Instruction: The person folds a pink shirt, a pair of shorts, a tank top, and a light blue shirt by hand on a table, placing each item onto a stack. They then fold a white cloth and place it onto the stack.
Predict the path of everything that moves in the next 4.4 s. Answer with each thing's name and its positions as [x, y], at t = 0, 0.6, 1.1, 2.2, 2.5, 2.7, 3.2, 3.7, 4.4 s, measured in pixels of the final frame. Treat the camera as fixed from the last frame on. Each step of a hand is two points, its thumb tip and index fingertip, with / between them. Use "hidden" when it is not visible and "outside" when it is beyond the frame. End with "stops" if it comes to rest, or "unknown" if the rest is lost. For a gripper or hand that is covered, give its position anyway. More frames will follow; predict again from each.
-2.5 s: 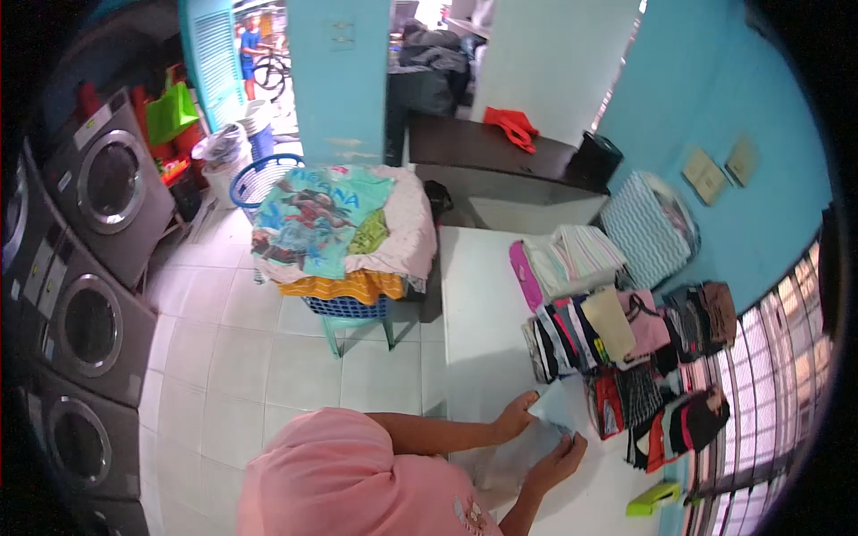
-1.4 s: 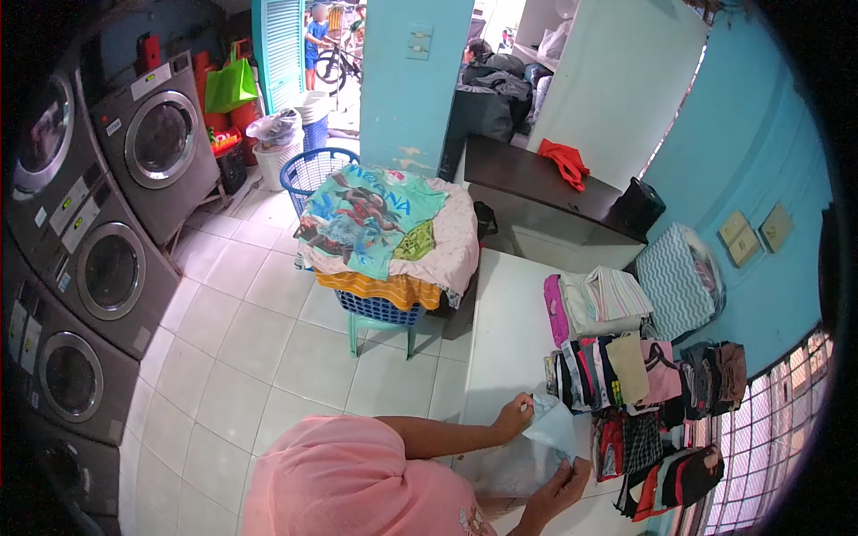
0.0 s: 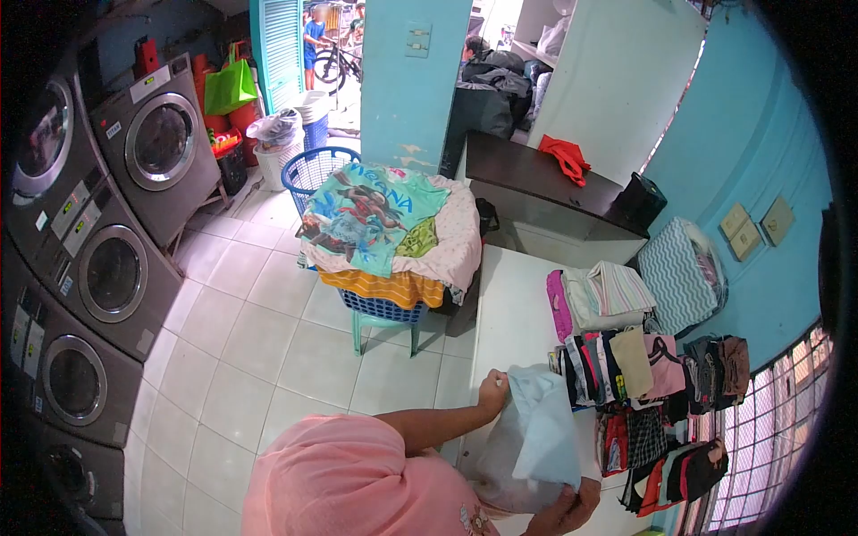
white and pale blue cloth: [530, 445] [525, 447] [521, 453] [513, 470] [514, 466] [516, 461] [520, 457] stops
left hand: [507, 376]/[503, 378] [496, 371]/[493, 372] [505, 369]/[501, 358] [554, 444]/[577, 433] [552, 429]/[571, 424] [549, 416]/[567, 411] [558, 410]/[565, 410] [562, 414]/[569, 411] [584, 409]/[586, 400]
right hand: [569, 486]/[573, 481] [575, 491]/[581, 487] [576, 464]/[593, 455] [577, 448]/[573, 463] [577, 451]/[572, 464] [584, 452]/[577, 465] [587, 451]/[581, 465] [588, 453]/[582, 467] [558, 458]/[570, 461]

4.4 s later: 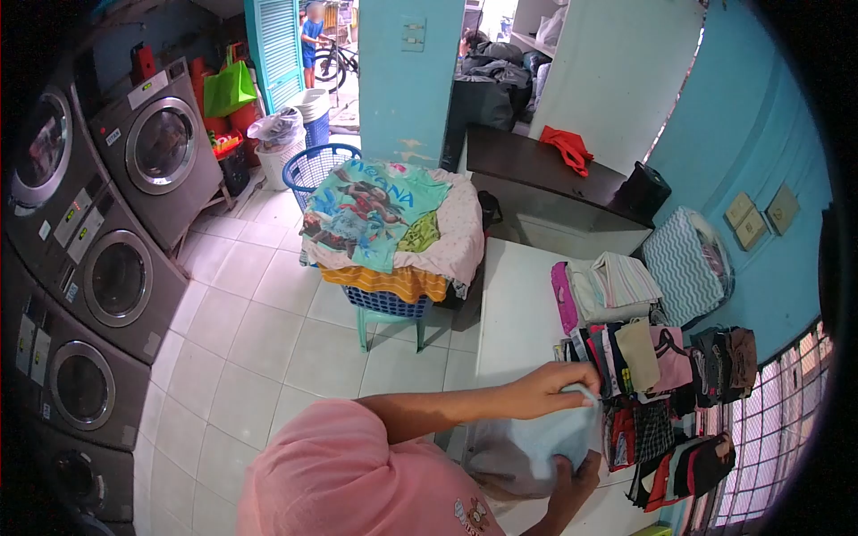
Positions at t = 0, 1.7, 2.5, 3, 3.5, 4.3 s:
white and pale blue cloth: [526, 449] [625, 465] outside outside outside outside
left hand: [587, 405]/[589, 396] [660, 225]/[675, 210] [697, 338]/[696, 322] [651, 498]/[658, 493] outside unknown
right hand: [561, 455]/[573, 457] outside unknown

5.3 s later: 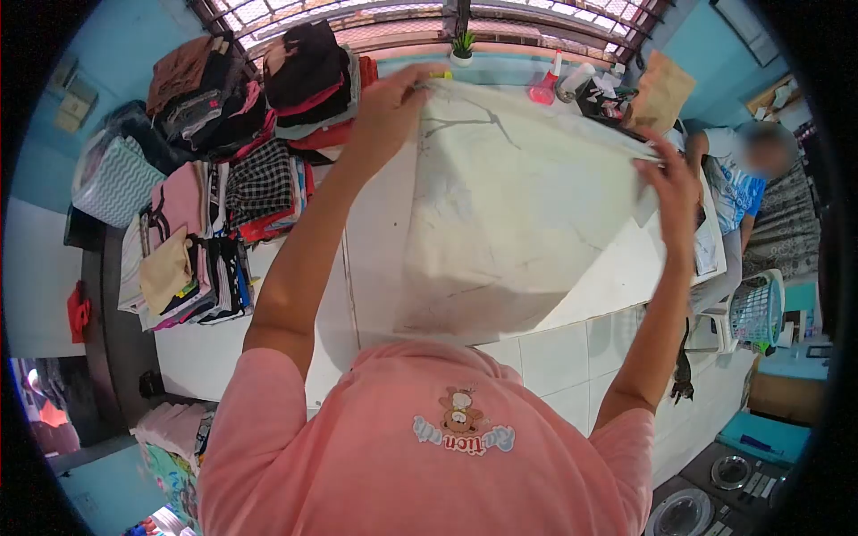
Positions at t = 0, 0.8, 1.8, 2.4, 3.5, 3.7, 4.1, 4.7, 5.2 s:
white and pale blue cloth: [509, 208] [487, 229] [485, 229] [487, 225] [487, 232] [484, 244] [484, 242] [490, 208] [474, 245]
left hand: [426, 98]/[436, 74] [404, 288]/[414, 281] [478, 259]/[483, 229] [483, 262]/[484, 234] [459, 197]/[452, 168] [441, 220]/[427, 205] [441, 190]/[436, 184] [425, 229]/[418, 202] [426, 240]/[416, 222]
right hand: [639, 163]/[645, 134] [524, 325]/[527, 314] [510, 195]/[512, 182] [445, 196]/[444, 172] [540, 208]/[550, 193] [545, 239]/[556, 235] [548, 219]/[551, 213] [543, 256]/[543, 245] [527, 265]/[533, 256]

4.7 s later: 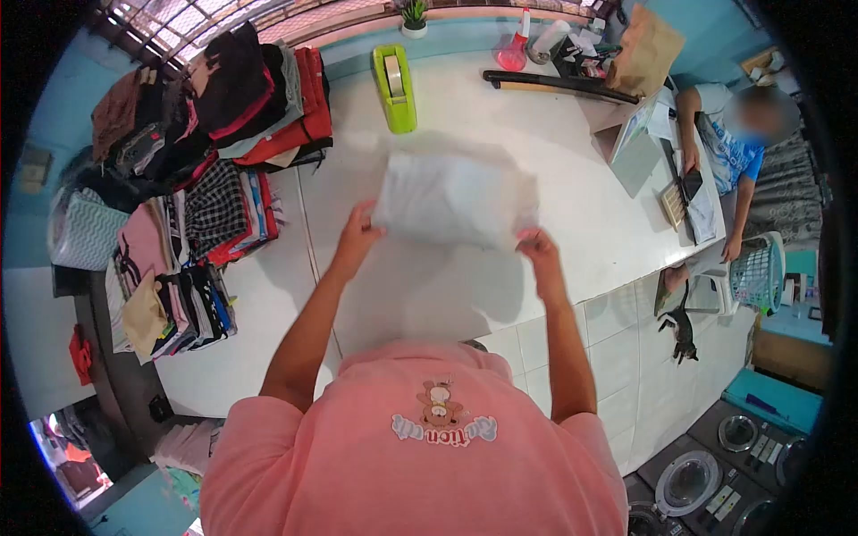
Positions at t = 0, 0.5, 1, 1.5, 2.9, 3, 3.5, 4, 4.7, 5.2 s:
white and pale blue cloth: [456, 201] [445, 240] [447, 222] [446, 223] [410, 212] [396, 216] [388, 256] [367, 323] [355, 374] [208, 407]
left hand: [386, 233]/[376, 203] [391, 241]/[380, 221] [385, 210]/[384, 191] [450, 223]/[452, 195] [429, 295]/[420, 257] [425, 299]/[420, 264] [422, 313]/[426, 290] [346, 347]/[339, 353] [319, 394]/[324, 383] [269, 461]/[269, 450]
right hand: [520, 248]/[519, 236] [505, 254]/[511, 243] [511, 225]/[517, 198] [463, 215]/[467, 191] [434, 213]/[449, 192] [406, 221]/[422, 196] [377, 224]/[368, 196] [378, 293]/[365, 268] [363, 352]/[356, 333] [195, 405]/[188, 370]

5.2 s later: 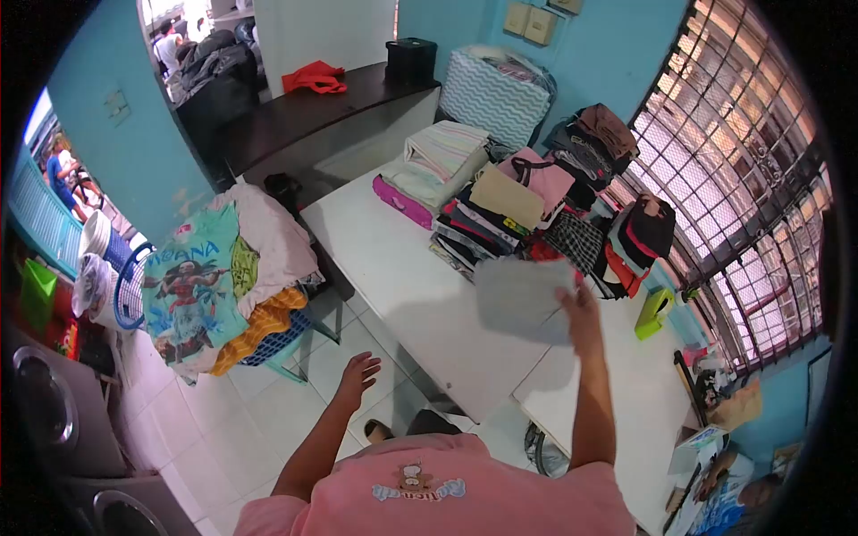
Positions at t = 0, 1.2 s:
white and pale blue cloth: [523, 297] [458, 110]
left hand: [368, 360]/[371, 354] [417, 154]/[414, 133]
right hand: [559, 292]/[565, 276] [477, 76]/[483, 79]

